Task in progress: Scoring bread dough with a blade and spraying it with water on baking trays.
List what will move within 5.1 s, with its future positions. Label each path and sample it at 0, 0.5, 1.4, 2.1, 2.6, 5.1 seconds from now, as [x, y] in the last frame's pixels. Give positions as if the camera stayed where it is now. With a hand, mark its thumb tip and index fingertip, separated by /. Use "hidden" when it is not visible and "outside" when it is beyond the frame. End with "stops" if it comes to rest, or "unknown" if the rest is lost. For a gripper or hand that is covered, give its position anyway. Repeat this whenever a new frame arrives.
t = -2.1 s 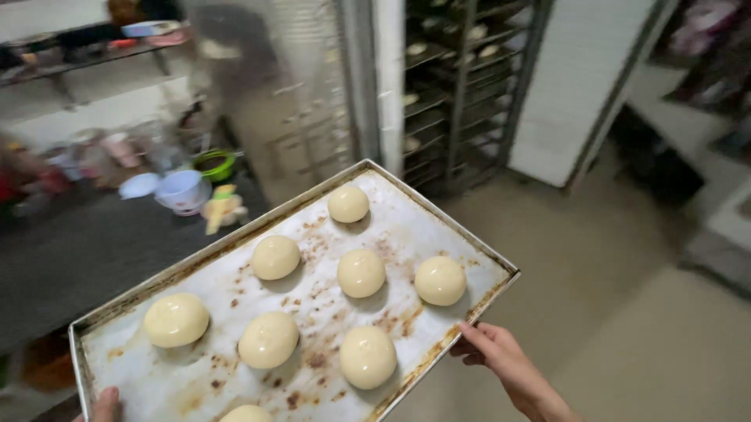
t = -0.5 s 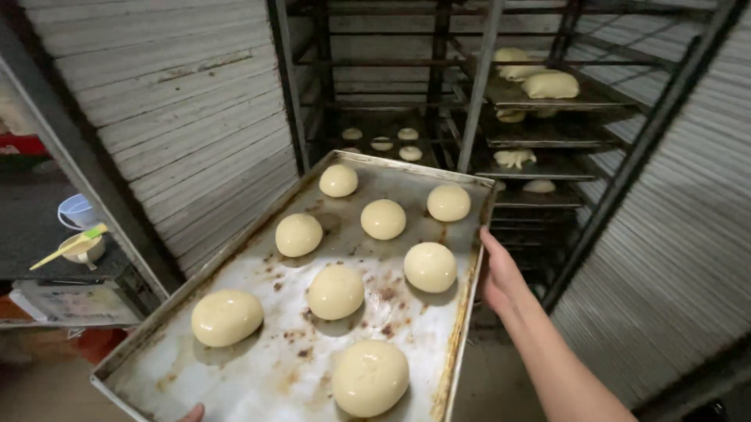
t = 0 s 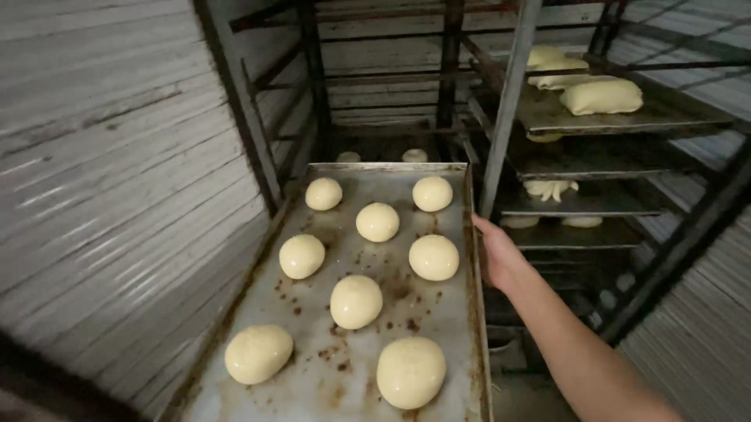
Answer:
baking tray with eight round dough buns: [358, 299] [378, 248] [381, 166] [382, 154] stops
baking tray with three oval dough loaves: hidden hidden [394, 238] [394, 238] [389, 256] outside
right hand: [471, 211]/[452, 226] [483, 198]/[474, 213] [452, 215]/[462, 198] [456, 241]/[454, 241] [469, 291]/[458, 295] outside

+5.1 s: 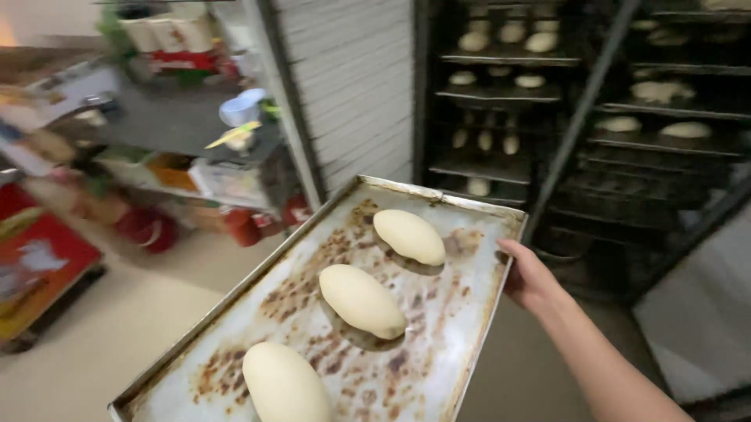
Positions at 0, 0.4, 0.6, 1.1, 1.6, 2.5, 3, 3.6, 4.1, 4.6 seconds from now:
baking tray with three oval dough loaves: [352, 311] [378, 284] [424, 245] [507, 33] outside outside outside outside stops
small razor blade: hidden hidden hidden hidden hidden [182, 12] [182, 12] [184, 32] [186, 48] outside
right hand: [496, 235]/[489, 246] [519, 221]/[513, 227] [545, 193]/[531, 197] [615, 44]/[603, 56] outside outside outside outside outside outside

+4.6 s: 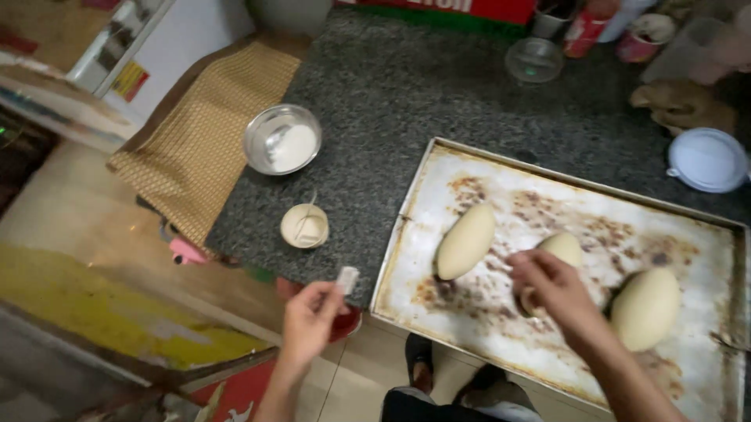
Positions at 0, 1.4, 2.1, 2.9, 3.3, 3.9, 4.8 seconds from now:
small razor blade: [347, 280] [481, 237] hidden hidden hidden hidden hidden
left hand: [340, 294]/[342, 292] [476, 244]/[468, 251] [483, 213]/[480, 210] [454, 258]/[450, 258] [478, 222]/[476, 225] [458, 261]/[454, 260] [580, 249]/[577, 250]
right hand: [517, 261]/[506, 265] [616, 262]/[608, 266] [616, 268]/[605, 275] [603, 262]/[587, 269] [610, 262]/[600, 267] [609, 264]/[599, 269] [689, 300]/[672, 305]

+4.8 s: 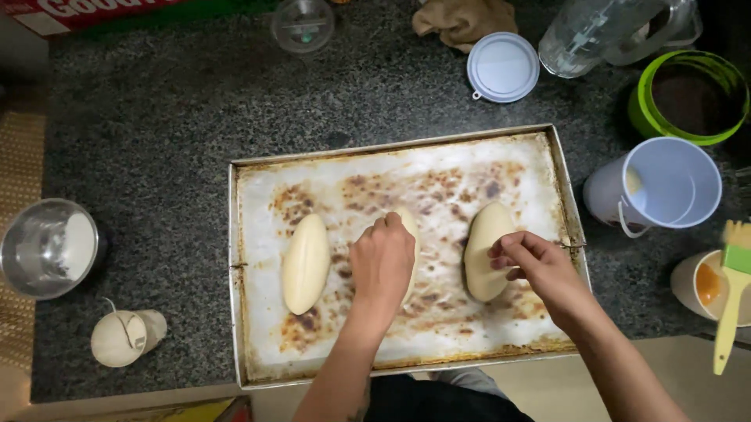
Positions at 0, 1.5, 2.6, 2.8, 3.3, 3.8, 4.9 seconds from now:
small razor blade: hidden hidden [402, 283] [428, 275] hidden hidden hidden
left hand: [397, 232]/[395, 234] [395, 239]/[392, 239] [398, 299]/[393, 303] [421, 285]/[414, 291] [494, 243]/[486, 248] [502, 223]/[498, 223] [504, 243]/[496, 246]
right hand: [505, 240]/[496, 248] [520, 238]/[512, 247] [528, 241]/[514, 252] [558, 241]/[541, 251] [592, 247]/[580, 253] stops

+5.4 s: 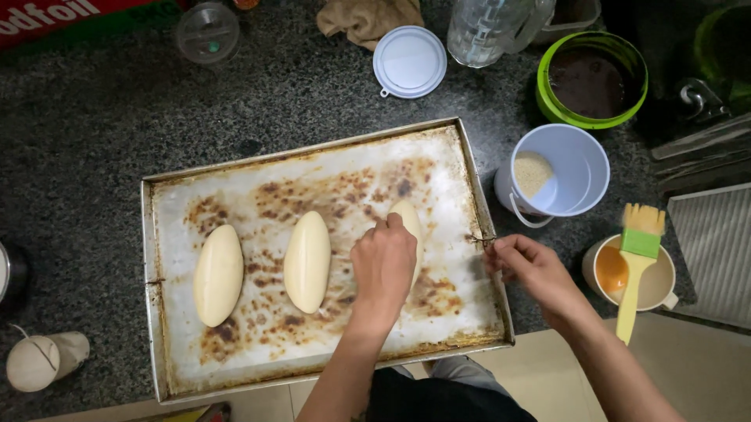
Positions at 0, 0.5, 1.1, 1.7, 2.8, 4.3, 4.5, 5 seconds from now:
small razor blade: hidden [393, 302] [176, 377] [88, 401] hidden hidden hidden hidden
left hand: [400, 234]/[396, 233] [384, 317]/[382, 320] [175, 404]/[179, 399] outside/[95, 413] [413, 344]/[412, 346] outside outside outside
right hand: [498, 245]/[488, 253] [493, 250]/[480, 258] [396, 237]/[392, 247] [257, 304]/[266, 312] outside outside outside outside

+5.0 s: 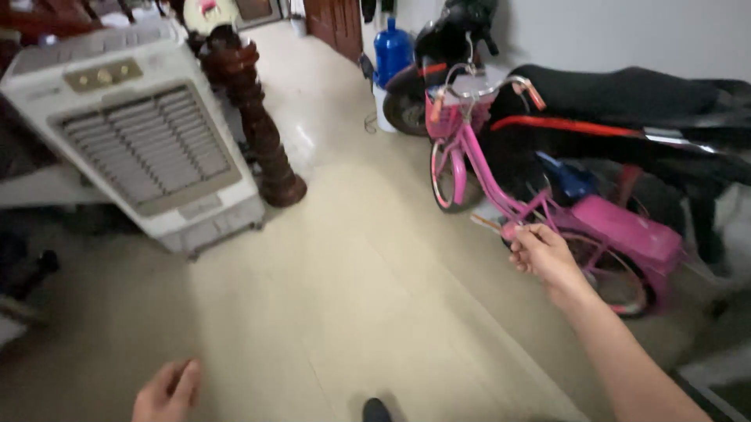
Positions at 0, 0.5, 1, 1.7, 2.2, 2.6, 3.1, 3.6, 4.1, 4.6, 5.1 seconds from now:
left hand: [196, 369]/[200, 374] [260, 152]/[262, 162] [265, 89]/[263, 100] [288, 14]/[288, 21] [244, 7]/[245, 14] outside outside outside outside outside outside
right hand: [523, 231]/[517, 236] [464, 95]/[461, 105] [402, 24]/[400, 30] outside outside outside outside outside outside outside outside

